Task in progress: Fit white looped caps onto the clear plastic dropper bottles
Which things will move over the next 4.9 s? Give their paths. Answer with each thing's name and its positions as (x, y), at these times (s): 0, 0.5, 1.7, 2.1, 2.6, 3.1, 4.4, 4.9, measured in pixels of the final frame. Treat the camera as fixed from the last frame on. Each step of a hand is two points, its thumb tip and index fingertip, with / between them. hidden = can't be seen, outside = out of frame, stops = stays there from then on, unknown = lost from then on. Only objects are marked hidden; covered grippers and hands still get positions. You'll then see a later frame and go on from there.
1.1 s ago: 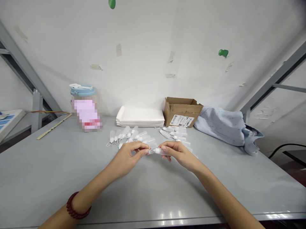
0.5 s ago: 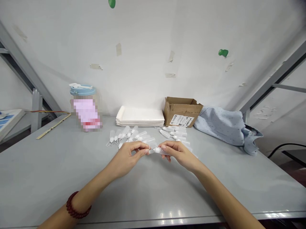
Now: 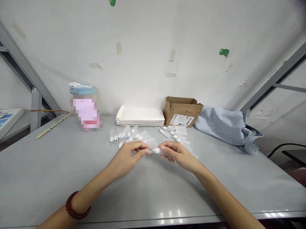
left hand: (149, 149)/(151, 153) (147, 150)/(150, 155) (148, 152)/(151, 157) (148, 154)/(151, 160) (149, 151)/(151, 154) (149, 154)/(151, 160) stops

